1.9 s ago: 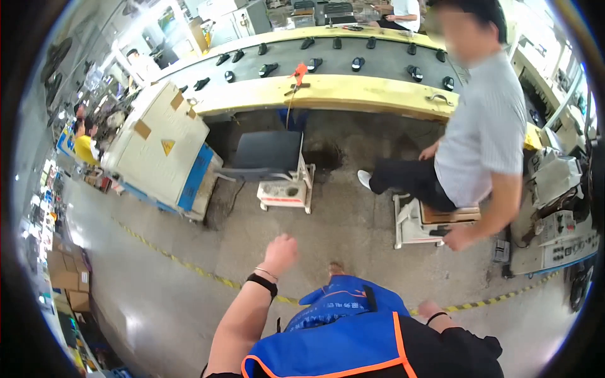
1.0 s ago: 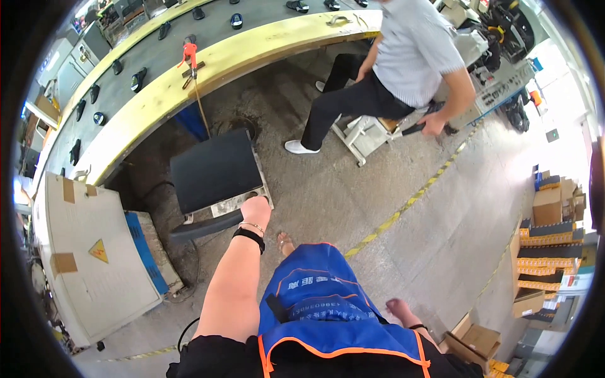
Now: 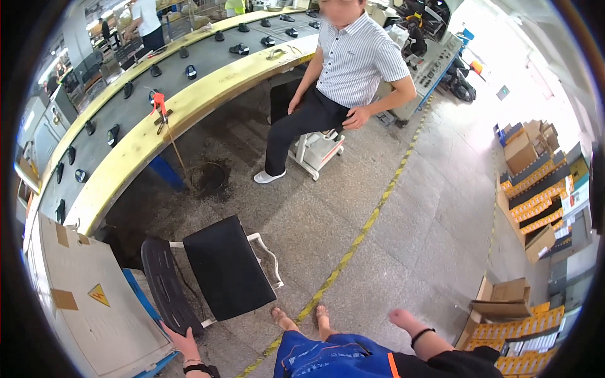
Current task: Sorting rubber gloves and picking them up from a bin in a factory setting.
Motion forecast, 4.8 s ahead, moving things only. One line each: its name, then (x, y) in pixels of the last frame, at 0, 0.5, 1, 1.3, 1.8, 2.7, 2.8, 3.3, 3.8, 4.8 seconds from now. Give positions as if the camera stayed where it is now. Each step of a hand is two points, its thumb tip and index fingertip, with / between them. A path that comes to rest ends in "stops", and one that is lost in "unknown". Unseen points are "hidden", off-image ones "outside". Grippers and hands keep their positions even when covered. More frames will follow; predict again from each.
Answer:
black chair with white metal frame: (227, 268) (225, 260) (197, 228) (207, 242) stops
white metal bin lid: hidden hidden hidden hidden (216, 240) (207, 238) (206, 239) (201, 241) (204, 244) hidden
black and red rubber glove: hidden hidden hidden hidden hidden hidden (215, 230) (215, 230) (215, 230) (238, 227)
left hand: (188, 330)/(163, 317) (184, 318)/(162, 312) (163, 292)/(148, 294) (237, 315)/(236, 314) (249, 270)/(244, 265) (215, 270)/(215, 263) (219, 261)/(208, 259) (217, 271)/(204, 264) (251, 262)/(239, 260) (249, 245)/(242, 243)
right hand: (390, 319)/(392, 319) (376, 207)/(350, 205) (338, 240)/(335, 245) (295, 238)/(295, 239) (248, 251)/(248, 251) (220, 253)/(217, 245) (216, 262)/(211, 252) (226, 262)/(223, 263) (221, 233)/(222, 234) (236, 223)/(231, 216)

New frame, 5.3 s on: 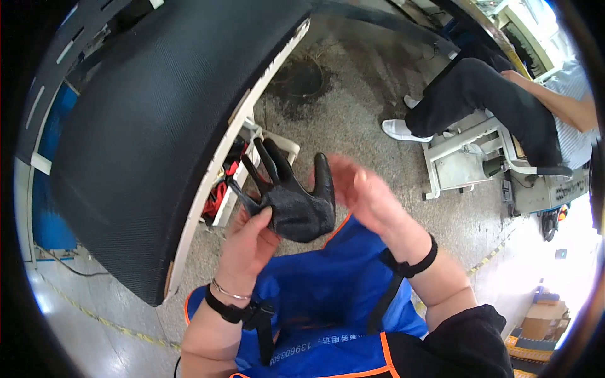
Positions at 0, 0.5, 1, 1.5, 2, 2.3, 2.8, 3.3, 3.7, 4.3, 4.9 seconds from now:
black and red rubber glove: (295, 203) outside (194, 66) stops
black and red rubber glove: hidden hidden hidden hidden (303, 124) (401, 123) (479, 77) (237, 233) (213, 258) (271, 243) (51, 140)
gold foil and clear plastic bag: (206, 181) (206, 181) (206, 181) (206, 181) (206, 181) (206, 181) (206, 181) (206, 181) (199, 190) (279, 219) (81, 110)
left hand: (269, 212)/(267, 189) (261, 236)/(266, 227) (221, 232)/(226, 233) (199, 265)/(204, 268) (233, 240)/(238, 242) (268, 232)/(271, 234) (278, 242)/(279, 236) (238, 243)/(245, 239) (213, 266)/(210, 252) (288, 252)/(282, 231) (45, 147)/(53, 142)
right hand: (335, 185)/(328, 165) outside (316, 87)/(316, 85) (226, 149)/(226, 149) (310, 130)/(307, 109) (419, 141)/(417, 100) (461, 109)/(472, 87) (251, 215)/(247, 208) (217, 173)/(215, 168) (320, 237)/(319, 227) (266, 171)/(265, 169)

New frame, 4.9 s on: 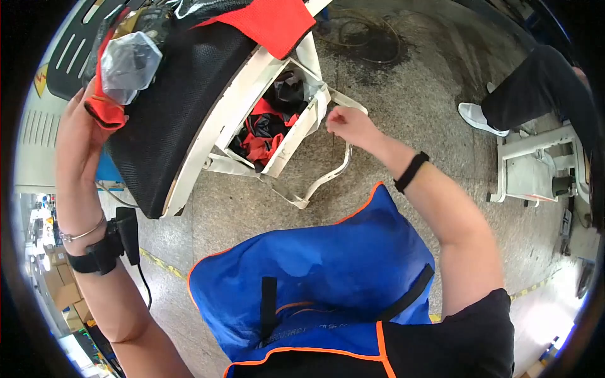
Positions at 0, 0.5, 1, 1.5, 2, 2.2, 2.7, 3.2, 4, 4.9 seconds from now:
black and red rubber glove: (104, 80) (123, 93) (118, 91) stops
gold foil and clear plastic bag: (132, 55) (134, 47) (132, 41) stops
black and red rubber glove: hidden hidden (375, 120) (329, 172) (359, 140) (425, 120) outside hidden hidden outside
black and red rubber glove: hidden hidden hidden hidden hidden hidden hidden (284, 101) (291, 177) outside
left hand: (96, 86)/(106, 82) (112, 102)/(108, 88) (257, 295)/(255, 289) (314, 169)/(329, 158) (294, 122)/(343, 123) (290, 129)/(349, 130) (268, 197)/(314, 193) (266, 198)/(282, 203) (289, 167)/(305, 149) (323, 200)/(340, 206)
right hand: (327, 125)/(327, 124) (284, 94)/(289, 86) (402, 114)/(393, 96) (406, 187)/(400, 135) (405, 170)/(404, 158) (478, 132)/(452, 94) outside (327, 107)/(326, 110) (330, 243)/(323, 233) unknown

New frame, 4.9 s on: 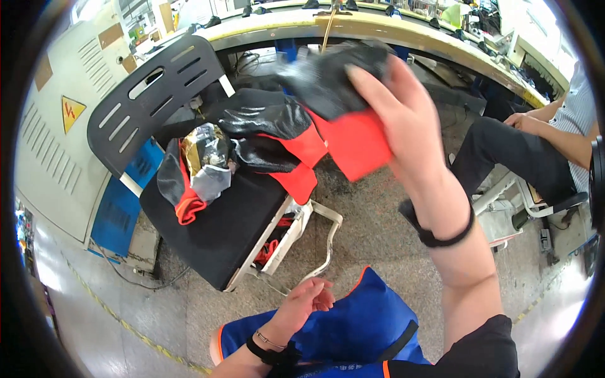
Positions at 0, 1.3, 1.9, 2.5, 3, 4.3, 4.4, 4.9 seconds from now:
black and red rubber glove: (338, 99) hidden (288, 119) (288, 119) (288, 119) hidden hidden hidden
black and red rubber glove: hidden hidden hidden (286, 220) (306, 216) (255, 114) (249, 115) hidden
left hand: (318, 283)/(330, 286) (271, 293)/(278, 297) (274, 275)/(293, 279) (263, 274)/(278, 281) (263, 273)/(279, 281) (302, 306)/(309, 310) (300, 306)/(307, 310) (273, 298)/(279, 303)
right hand: (359, 70)/(361, 61) (273, 208)/(279, 204) (379, 183)/(358, 182) (295, 222)/(288, 209) (316, 217)/(313, 214) (267, 110)/(287, 87) (266, 119)/(282, 100) (312, 202)/(311, 202)

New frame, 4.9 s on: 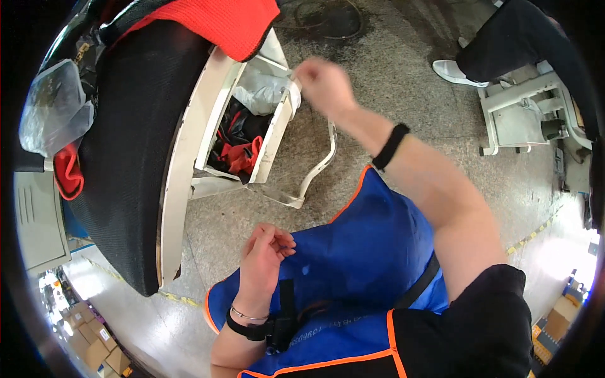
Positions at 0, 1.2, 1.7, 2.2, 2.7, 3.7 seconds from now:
black and red rubber glove: hidden (250, 114) (330, 113) (383, 109) hidden hidden
crumpled red rubber glove: (243, 155) (269, 145) (282, 148) (294, 150) (304, 152) (304, 152)
left hand: (268, 229)/(278, 234) (254, 153)/(228, 144) (335, 137)/(323, 97) (348, 103)/(368, 94) (312, 195)/(344, 182) (262, 233)/(274, 234)
right hand: (299, 75)/(298, 76) (261, 84)/(254, 73) (405, 102)/(409, 56) (420, 118)/(409, 107) unknown

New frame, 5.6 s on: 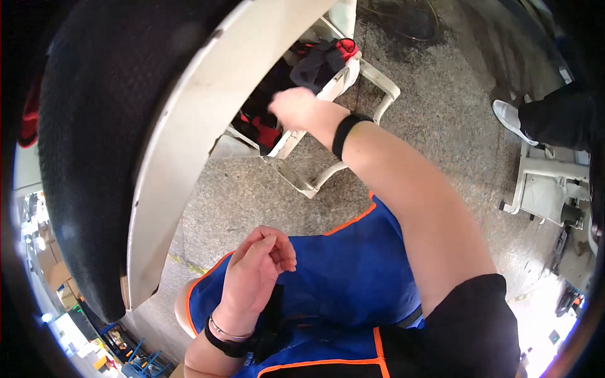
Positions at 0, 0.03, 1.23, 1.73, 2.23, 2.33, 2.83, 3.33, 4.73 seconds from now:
black and red rubber glove: (260, 130) (260, 130) (260, 130) (260, 130) (269, 140) (276, 136) (395, 140) (485, 218) (581, 198)
left hand: (267, 238)/(279, 241) (266, 239)/(278, 242) (259, 239)/(272, 243) (279, 234)/(290, 237) (275, 243)/(289, 246) (274, 242)/(288, 245) (298, 188)/(314, 177) (489, 178)/(485, 156) (561, 127)/(565, 147)
right hand: (282, 112)/(276, 108) (287, 104)/(283, 99) (284, 69)/(283, 69) (304, 98)/(301, 96) (261, 108)/(261, 98) (257, 108)/(262, 101) (408, 79)/(370, 80) (534, 114)/(502, 101) (584, 186)/(566, 156)

